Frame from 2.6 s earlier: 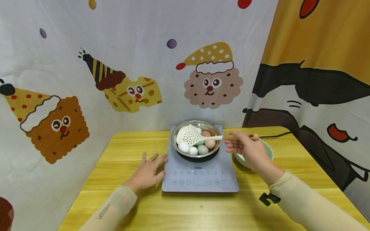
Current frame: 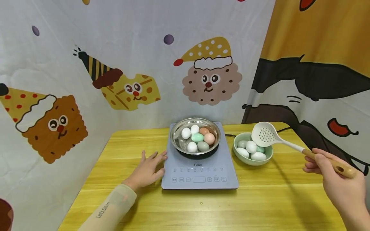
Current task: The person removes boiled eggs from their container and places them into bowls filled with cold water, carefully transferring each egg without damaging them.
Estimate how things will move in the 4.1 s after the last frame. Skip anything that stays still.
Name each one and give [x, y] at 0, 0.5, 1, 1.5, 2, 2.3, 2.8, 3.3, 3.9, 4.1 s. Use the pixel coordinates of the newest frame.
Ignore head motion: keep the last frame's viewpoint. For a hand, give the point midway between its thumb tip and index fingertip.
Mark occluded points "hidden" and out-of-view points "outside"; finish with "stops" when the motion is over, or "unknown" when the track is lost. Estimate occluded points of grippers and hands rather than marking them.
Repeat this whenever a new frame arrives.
white slotted spoon with wooden handle: [294, 146] [274, 132] [218, 140] [207, 148] [212, 144] [218, 143] [218, 143] [236, 138] [291, 146] [293, 148]
white egg: [192, 147] [192, 147] [192, 147] [192, 147] [189, 148] [187, 146] [185, 144] [198, 134] [249, 135] [250, 138]
right hand: [316, 152] [299, 143] [232, 156] [217, 166] [226, 151] [236, 140] [238, 138] [263, 135] [321, 146] [322, 148]

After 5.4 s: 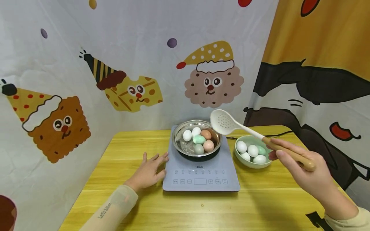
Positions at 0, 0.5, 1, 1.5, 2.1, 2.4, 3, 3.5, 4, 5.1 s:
white slotted spoon with wooden handle: [254, 133] [220, 144] [219, 148] [223, 146] [238, 140] [273, 143] [298, 151] [290, 144] [292, 140] [217, 136]
grey-green egg: [199, 149] [199, 149] [197, 150] [189, 145] [198, 134] [227, 132] [256, 140] [254, 140] stops
right hand: [277, 148] [235, 162] [234, 162] [245, 141] [265, 137] [300, 143] [328, 151] [310, 143] [311, 141] [228, 151]

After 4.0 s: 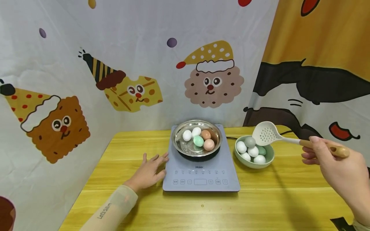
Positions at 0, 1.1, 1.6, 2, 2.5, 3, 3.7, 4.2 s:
white slotted spoon with wooden handle: [293, 141] [217, 136] [219, 145] [221, 145] [237, 139] [299, 148] [313, 154] [312, 148]
mint green egg: [198, 141] [198, 141] [188, 148] [186, 143] [198, 134] [251, 135] [264, 143] [266, 152]
right hand: [312, 141] [228, 151] [236, 148] [243, 139] [266, 135] [335, 149] [346, 153] [331, 152]

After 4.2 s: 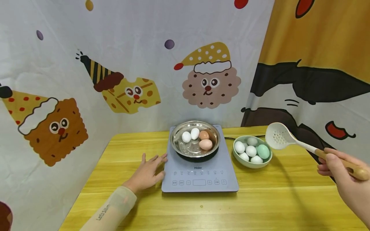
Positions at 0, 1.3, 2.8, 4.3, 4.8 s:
white slotted spoon with wooden handle: [308, 148] [206, 135] [262, 136] [301, 143] [247, 126]
white egg: [186, 137] [186, 137] [220, 128] [245, 139] [245, 139]
right hand: [327, 151] [215, 150] [291, 133] [331, 142] [270, 138]

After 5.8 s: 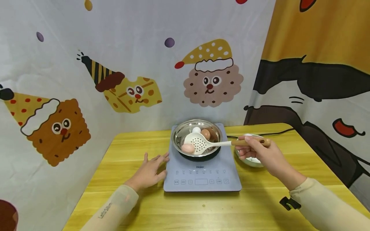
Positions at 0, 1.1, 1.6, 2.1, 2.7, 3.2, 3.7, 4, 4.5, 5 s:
white slotted spoon with wooden handle: [223, 144] [283, 154] [292, 178] [291, 175] [289, 177] [280, 155] [234, 126] [223, 131] [216, 141] [218, 142]
pale pinkish egg: [188, 148] [233, 141] [244, 157] [249, 155] [256, 155] [251, 154] stops
brown egg: [205, 134] [205, 134] [205, 134] [205, 134] [205, 134] [205, 134] [205, 134] [204, 136] [189, 149] [186, 146]
right hand: [242, 139] [318, 153] [335, 179] [332, 177] [334, 180] [317, 159] [248, 139] [233, 142] [234, 148] [240, 136]

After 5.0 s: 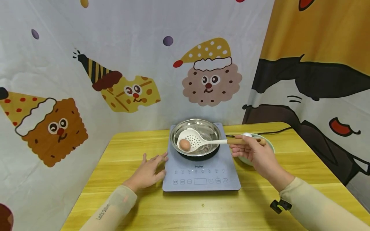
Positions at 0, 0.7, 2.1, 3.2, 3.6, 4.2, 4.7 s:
white slotted spoon with wooden handle: [217, 142] [252, 134] [307, 145] [221, 129] [212, 132] [217, 142] [221, 139]
brown egg: [185, 145] [212, 129] [255, 138] [255, 138] [255, 138] [255, 138] hidden
white egg: [194, 132] [194, 132] [194, 132] [194, 132] [184, 137] [183, 144] [185, 137]
right hand: [239, 136] [280, 132] [338, 148] [235, 138] [225, 142] [237, 141] [247, 135]

